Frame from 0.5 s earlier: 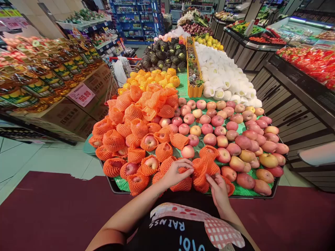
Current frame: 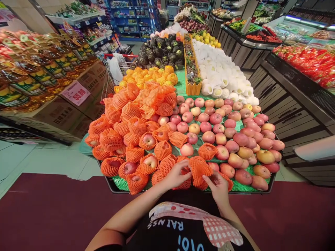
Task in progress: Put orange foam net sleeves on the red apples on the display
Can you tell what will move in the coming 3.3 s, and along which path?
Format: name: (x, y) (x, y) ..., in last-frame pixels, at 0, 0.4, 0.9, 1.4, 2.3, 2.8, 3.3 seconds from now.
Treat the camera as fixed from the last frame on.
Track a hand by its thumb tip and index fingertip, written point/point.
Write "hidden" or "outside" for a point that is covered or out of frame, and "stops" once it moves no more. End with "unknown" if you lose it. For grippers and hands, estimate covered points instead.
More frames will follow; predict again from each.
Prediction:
orange foam net sleeve: (200, 171) (199, 180) (199, 185) (210, 176) (219, 173) (221, 184) (215, 180)
red apple: (187, 150) (187, 150) (187, 150) (188, 149) (196, 176) (186, 168) (180, 175)
left hand: (196, 173)/(196, 171) (198, 174)/(195, 178) (195, 167)/(194, 169) (190, 156)/(187, 146) (194, 186)/(198, 176) (192, 176)/(187, 159) (183, 186)/(183, 167)
right hand: (203, 175)/(204, 173) (201, 182)/(199, 182) (203, 175)/(195, 175) (217, 173)/(220, 168) (226, 172)/(229, 168) (225, 177)/(225, 171) (218, 171)/(216, 165)

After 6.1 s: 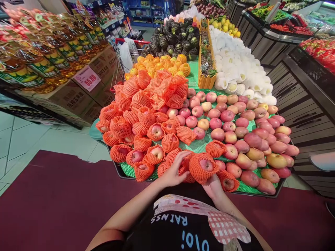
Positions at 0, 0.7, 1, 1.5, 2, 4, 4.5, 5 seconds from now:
orange foam net sleeve: (202, 167) (206, 157) (209, 169) (204, 145) (199, 146) (202, 145) stops
red apple: (205, 165) (206, 156) (212, 169) (204, 144) (199, 146) (202, 144) stops
orange foam net sleeve: (186, 135) (186, 135) (186, 135) (186, 132) (190, 136) hidden (240, 171) (228, 165)
red apple: (199, 133) (199, 133) (199, 133) (199, 133) (199, 133) hidden (201, 127) (199, 157)
left hand: (192, 175)/(192, 154) (204, 167)/(204, 145) (198, 162)/(211, 152) (187, 144)/(195, 131) (188, 147)/(190, 132) (207, 144)/(207, 142) (204, 135)/(199, 123) (199, 168)/(201, 149)
right hand: (207, 164)/(203, 161) (202, 170)/(217, 154) (201, 174)/(213, 156) (201, 151)/(205, 137) (199, 152)/(200, 139) unknown

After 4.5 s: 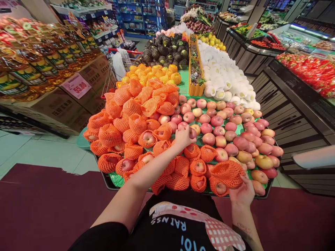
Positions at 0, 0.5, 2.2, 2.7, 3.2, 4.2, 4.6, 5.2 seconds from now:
orange foam net sleeve: (228, 174) (217, 169) (191, 164) (195, 165) (193, 151) (201, 137) (200, 135) (196, 136)
red apple: (192, 132) (190, 163) (194, 162) (195, 162) (193, 150) (201, 137) (200, 135) (196, 136)
left hand: (194, 140)/(189, 129) (191, 173)/(192, 155) (185, 151)/(185, 152) (193, 177)/(190, 151) (198, 154)/(195, 143) (204, 144)/(198, 129) (203, 141)/(198, 127) (183, 134)/(188, 125)
right hand: (240, 174)/(242, 172) (225, 163)/(225, 160) unknown

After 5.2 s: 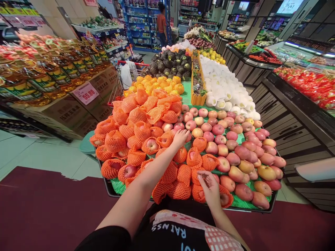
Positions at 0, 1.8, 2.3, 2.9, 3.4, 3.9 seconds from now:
orange foam net sleeve: hidden (203, 173) (195, 188) (201, 179) (196, 186) (185, 186)
red apple: (186, 136) (185, 163) stops
left hand: (185, 142)/(190, 133) (187, 191)/(194, 190) (193, 179)/(189, 178) (190, 179)/(186, 181) (190, 178)/(185, 178) (185, 179)/(181, 181)

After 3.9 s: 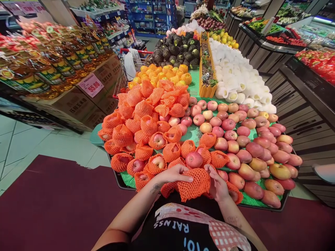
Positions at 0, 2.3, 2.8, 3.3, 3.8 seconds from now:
orange foam net sleeve: (194, 184) (205, 169) (188, 159) (197, 134) (196, 138)
red apple: (194, 160) (202, 161) (184, 155) (197, 133) (196, 138)
left hand: (195, 178)/(190, 179) (197, 177)/(193, 152) (191, 164)/(181, 146) (195, 141)/(197, 127) (197, 136)/(196, 131)

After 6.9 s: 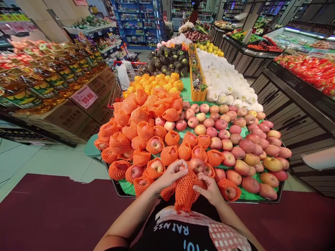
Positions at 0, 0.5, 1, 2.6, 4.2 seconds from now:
orange foam net sleeve: (187, 190) (199, 187) (198, 163) (200, 170) (181, 132)
red apple: (197, 165) (197, 165) (199, 165) (199, 166) (181, 131)
left hand: (190, 171)/(185, 172) (191, 179)/(192, 179) (192, 156)/(186, 161) (201, 165)/(199, 164) (184, 131)/(183, 122)
right hand: (194, 186)/(196, 182) (205, 176)/(203, 175) (206, 157)/(206, 160) (208, 175)/(206, 169) (204, 171)/(203, 168)

